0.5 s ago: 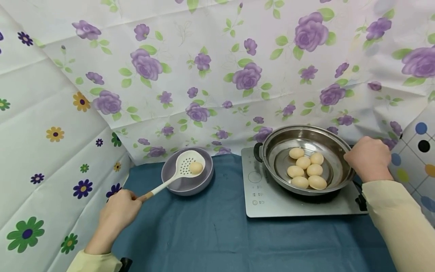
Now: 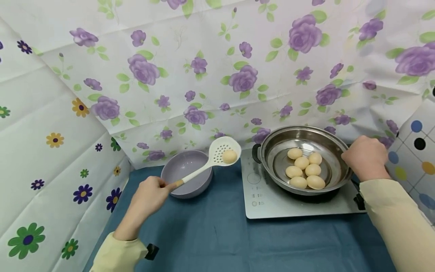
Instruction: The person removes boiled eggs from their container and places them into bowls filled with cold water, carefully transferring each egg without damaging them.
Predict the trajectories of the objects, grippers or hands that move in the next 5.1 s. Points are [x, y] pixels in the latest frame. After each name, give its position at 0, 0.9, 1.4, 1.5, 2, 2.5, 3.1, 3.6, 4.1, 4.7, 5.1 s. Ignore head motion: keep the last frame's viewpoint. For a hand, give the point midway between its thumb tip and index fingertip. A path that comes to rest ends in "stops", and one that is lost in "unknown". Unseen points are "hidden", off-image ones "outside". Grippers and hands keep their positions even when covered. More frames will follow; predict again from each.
white slotted spoon with wooden handle: [209, 163] [259, 149] [267, 151] [267, 151] [269, 150] [271, 150] [268, 143] [259, 145] [227, 149] [218, 167] [219, 171]
pale brown egg: [230, 156] [280, 147] [288, 151] [288, 152] [288, 154] [290, 157] [283, 164] stops
left hand: [174, 188] [220, 169] [232, 170] [233, 169] [234, 167] [237, 167] [234, 162] [224, 168] [202, 179] [198, 191] [198, 197]

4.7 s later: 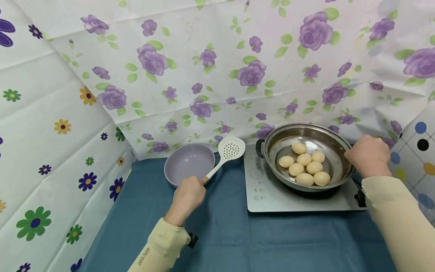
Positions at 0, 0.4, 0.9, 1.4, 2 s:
white slotted spoon with wooden handle: [223, 161] [223, 165] [223, 166] [223, 168] [225, 171]
left hand: [202, 184] [202, 189] [203, 193] [204, 195] [215, 199]

